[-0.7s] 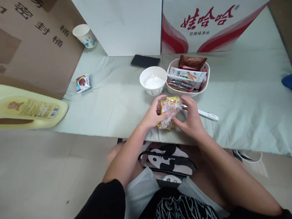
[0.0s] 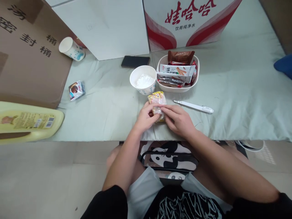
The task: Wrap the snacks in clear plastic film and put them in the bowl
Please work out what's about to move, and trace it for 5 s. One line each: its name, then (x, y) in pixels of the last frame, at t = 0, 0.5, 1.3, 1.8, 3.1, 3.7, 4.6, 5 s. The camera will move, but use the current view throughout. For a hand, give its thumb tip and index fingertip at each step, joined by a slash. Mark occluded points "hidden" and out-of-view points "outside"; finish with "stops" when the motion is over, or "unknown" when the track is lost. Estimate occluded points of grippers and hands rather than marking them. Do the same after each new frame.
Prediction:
bundle of yellow snack bars: (157, 103) (154, 105) (153, 103) (137, 98) (168, 110) (168, 110) (164, 113) (167, 114)
clear plastic film: (157, 106) (154, 106) (153, 105) (138, 99) (165, 116) (165, 124) (161, 125) (161, 127)
white utility knife: (194, 106) (194, 106) (167, 109) (165, 118) (190, 109) stops
left hand: (161, 115)/(162, 107) (158, 107)/(145, 96) (160, 106)/(145, 98) (138, 99)/(127, 92) (133, 102)/(132, 102) (146, 106)/(142, 106) (149, 102)/(147, 105) (147, 97)/(149, 104)
right hand: (165, 116)/(156, 110) (170, 118)/(161, 113) (168, 116)/(168, 112) (166, 121)/(168, 120) (200, 107)/(193, 101) (179, 122)/(177, 121) (167, 118)/(160, 103) (165, 118)/(162, 104)

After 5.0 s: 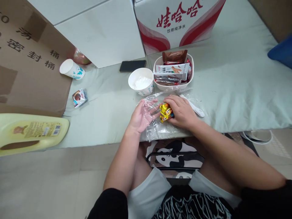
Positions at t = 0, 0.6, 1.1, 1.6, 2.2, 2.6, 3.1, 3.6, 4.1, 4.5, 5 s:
bundle of yellow snack bars: (167, 112) (208, 89) (169, 63) (175, 63) stops
clear plastic film: (162, 125) (167, 119) (164, 116) (154, 117) (161, 130) (160, 119) (146, 134) (155, 120) (164, 110) (162, 111) (161, 112)
left hand: (146, 97)/(149, 103) (142, 97)/(142, 101) (144, 97)/(145, 100) (139, 101)/(143, 103) (141, 108)/(136, 102) (136, 107)/(130, 107) (107, 106)/(122, 115) (134, 103)/(129, 100) (142, 110)/(144, 111) (133, 102)/(132, 106) (126, 105)/(117, 102)
right hand: (166, 116)/(161, 102) (184, 99)/(192, 77) (168, 67)/(170, 59) (171, 121)/(166, 114) (193, 135)/(184, 129) (178, 107)/(178, 91) (162, 116)/(165, 96) (174, 108)/(178, 106) (186, 101)/(188, 94) (193, 97)/(198, 81) (201, 97)/(196, 96)

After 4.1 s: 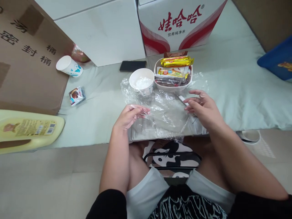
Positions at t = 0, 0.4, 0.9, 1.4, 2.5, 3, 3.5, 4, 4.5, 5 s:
clear plastic film: (164, 109) (162, 111) (162, 111) (161, 112) (170, 145) (162, 125) (169, 125) (160, 123) (163, 123) (161, 116)
left hand: (143, 109)/(145, 110) (135, 101)/(133, 105) (127, 104)/(119, 100) (132, 106)/(130, 105) (148, 107)/(144, 111) (129, 94)/(147, 94) (163, 127)/(166, 104) (155, 104)/(155, 103) (149, 106)/(152, 110) (158, 111)/(149, 99)
right hand: (185, 101)/(187, 95) (192, 98)/(197, 83) (200, 98)/(195, 97) (190, 100)/(186, 100) (183, 107)/(180, 102) (164, 121)/(170, 119) (171, 105)/(175, 107) (174, 109)/(174, 108) (188, 98)/(180, 96) (170, 110)/(174, 96)

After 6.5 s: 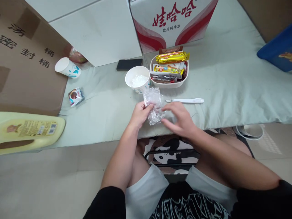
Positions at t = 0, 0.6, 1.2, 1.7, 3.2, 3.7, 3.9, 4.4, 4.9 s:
clear plastic film: (154, 106) (166, 107) (178, 97) (139, 68) (140, 79) hidden hidden hidden hidden
blue and white chocolate snack packets: (76, 96) (76, 96) (76, 96) (76, 96) (76, 96) (76, 97) (87, 97) (151, 109) (162, 101)
clear plastic film: (77, 97) (77, 97) (77, 97) (77, 97) (77, 97) (77, 97) (88, 97) (150, 109) (162, 102)
left hand: (158, 105)/(157, 105) (166, 106)/(164, 105) (177, 102)/(168, 94) (136, 78)/(136, 75) (98, 97)/(100, 96) (90, 104)/(83, 96) (97, 107)/(91, 99) (146, 116)/(144, 100) (161, 106)/(153, 96)
right hand: (160, 120)/(161, 113) (166, 106)/(168, 106) (180, 100)/(185, 91) (177, 99)/(178, 94) (162, 109)/(159, 107) (149, 118)/(146, 117) (149, 118)/(147, 118) (163, 112)/(161, 102) (162, 110)/(168, 105)

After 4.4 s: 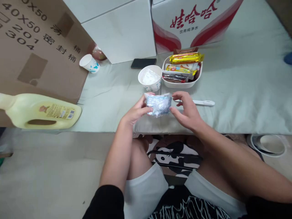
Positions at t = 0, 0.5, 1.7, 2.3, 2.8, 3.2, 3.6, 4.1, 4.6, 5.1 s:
white utility knife: (200, 103) (200, 103) (175, 101) (190, 98) (194, 100) stops
blue and white chocolate snack packets: (159, 104) (171, 98) (163, 98) (174, 108) (172, 109) (172, 108) (171, 105) (171, 105) (171, 107) (169, 108)
clear plastic film: (158, 105) (171, 99) (163, 99) (175, 109) (163, 105) (162, 105) (169, 106) (171, 113) (168, 121) (162, 121)
left hand: (153, 111)/(153, 96) (168, 103)/(162, 93) (166, 103)/(154, 86) (171, 112)/(164, 94) (154, 101)/(149, 95) (155, 103)/(150, 96) (145, 103)/(140, 92) (154, 113)/(155, 115) (156, 106)/(153, 99) (160, 100)/(158, 101)
right hand: (170, 109)/(170, 100) (169, 107)/(175, 103) (179, 104)/(173, 103) (195, 99)/(190, 92) (188, 106)/(179, 104) (184, 108)/(175, 103) (206, 101)/(198, 98) (188, 110)/(183, 114) (179, 114)/(178, 110) (174, 114)/(168, 102)

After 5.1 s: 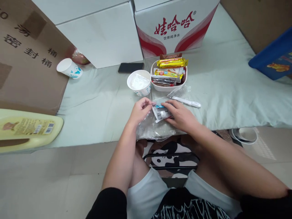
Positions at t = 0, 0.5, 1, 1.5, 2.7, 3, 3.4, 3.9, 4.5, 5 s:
blue and white chocolate snack packets: (161, 112) (162, 114) (170, 103) (178, 62) (167, 69) stops
clear plastic film: (156, 126) (154, 128) (156, 124) (167, 120) (150, 111) (149, 122) (160, 124) (149, 135) (171, 123) (164, 121)
left hand: (152, 105)/(149, 105) (155, 105)/(153, 105) (141, 102)/(140, 102) (146, 100)/(145, 101) (148, 102)/(147, 102) (153, 110)/(150, 110) (146, 103)/(141, 103) (136, 104)/(135, 106) (141, 104)/(135, 95) (131, 95)/(127, 97)
right hand: (166, 118)/(159, 106) (165, 119)/(159, 106) (167, 111)/(166, 105) (173, 64)/(177, 55) (169, 73)/(159, 69) (168, 117)/(160, 111) (183, 121)/(169, 116) (169, 124)/(168, 111) (182, 103)/(186, 99) (197, 92)/(196, 91)

